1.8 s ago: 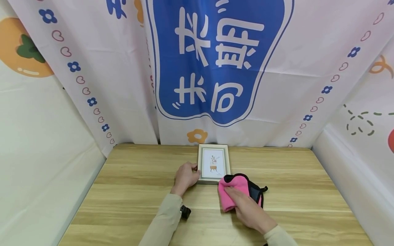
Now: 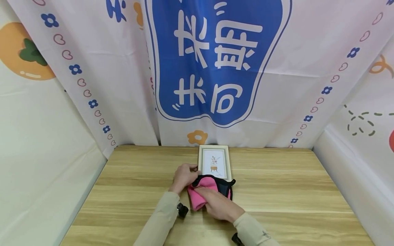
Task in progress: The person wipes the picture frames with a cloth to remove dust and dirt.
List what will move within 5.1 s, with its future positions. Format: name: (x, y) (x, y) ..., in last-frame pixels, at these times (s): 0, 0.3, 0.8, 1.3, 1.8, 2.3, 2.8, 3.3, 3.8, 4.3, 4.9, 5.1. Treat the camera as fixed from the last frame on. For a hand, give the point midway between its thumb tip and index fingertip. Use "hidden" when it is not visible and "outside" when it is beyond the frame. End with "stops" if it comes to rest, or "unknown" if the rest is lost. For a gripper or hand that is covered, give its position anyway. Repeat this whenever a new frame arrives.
pink cloth with black trim: (207, 190) (205, 194) (215, 201) (213, 207) (214, 208) (216, 208) (218, 209) (205, 202) (176, 154) (189, 144) (196, 148) (197, 150)
left hand: (194, 168) (195, 168) (194, 168) (193, 168) (190, 172) (194, 191) (202, 201) (198, 194) (170, 155) (184, 152) (191, 157) (192, 158)
right hand: (193, 193) (197, 193) (211, 185) (215, 190) (224, 194) (226, 169) (223, 163) stops

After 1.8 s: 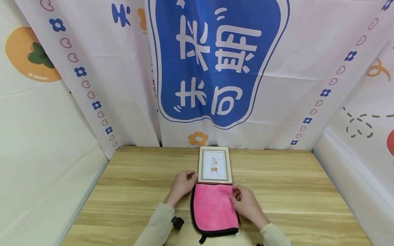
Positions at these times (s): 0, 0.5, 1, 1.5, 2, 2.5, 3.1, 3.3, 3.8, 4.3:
pink cloth with black trim: (214, 208) (216, 208) (218, 210) (206, 202) (177, 155) (190, 145) (197, 149) (197, 151) (198, 156) (198, 164)
left hand: (191, 172) (195, 192) (203, 201) (199, 194) (171, 156) (185, 153) (192, 158) (192, 159) (193, 163) (192, 172)
right hand: (224, 194) (226, 169) (223, 164) stops

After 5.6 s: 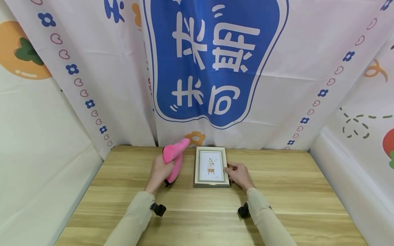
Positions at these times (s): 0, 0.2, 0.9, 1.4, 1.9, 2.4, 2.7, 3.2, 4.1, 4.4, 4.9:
pink cloth with black trim: (175, 156) (176, 147) (194, 148) (195, 152) (195, 161) (194, 172) (193, 178) (180, 189) (191, 143) (201, 150) (201, 153)
left hand: (170, 160) (173, 152) (189, 156) (188, 161) (188, 167) (187, 179) (186, 185) (177, 188) (183, 151) (193, 151) (192, 159)

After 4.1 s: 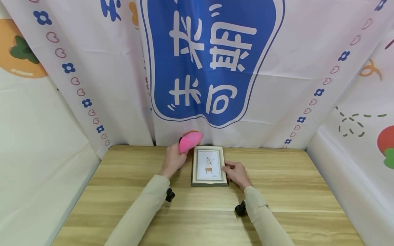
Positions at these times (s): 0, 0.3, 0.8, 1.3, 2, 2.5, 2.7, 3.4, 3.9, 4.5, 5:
pink cloth with black trim: (189, 142) (199, 150) (199, 152) (199, 156) (198, 167) (198, 175) (198, 178) (188, 164) (191, 143) (196, 150) (197, 151)
left hand: (181, 150) (190, 150) (189, 159) (189, 164) (188, 174) (187, 180) (187, 182) (180, 166) (182, 150) (190, 156) (190, 157)

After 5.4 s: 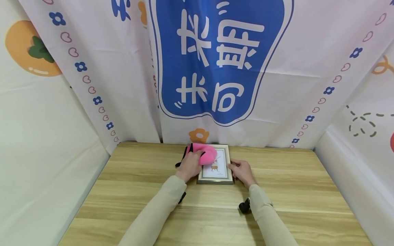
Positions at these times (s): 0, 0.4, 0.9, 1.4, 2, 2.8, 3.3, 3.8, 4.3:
pink cloth with black trim: (203, 153) (203, 160) (202, 166) (202, 173) (202, 170) (206, 149) (211, 150) (219, 149) (226, 151)
left hand: (196, 159) (195, 164) (194, 170) (192, 177) (189, 178) (203, 156) (209, 158) (215, 158) (221, 154)

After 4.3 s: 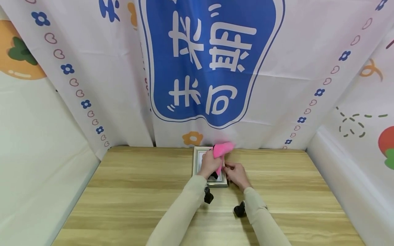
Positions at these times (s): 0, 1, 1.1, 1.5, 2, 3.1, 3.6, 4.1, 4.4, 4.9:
pink cloth with black trim: (220, 153) (192, 145) (197, 149) (201, 157) (204, 158) (214, 157) (218, 157) (223, 157) (220, 152) (203, 145)
left hand: (215, 157) (184, 153) (189, 156) (198, 165) (203, 164) (210, 164) (214, 166) (217, 161) (214, 156) (193, 151)

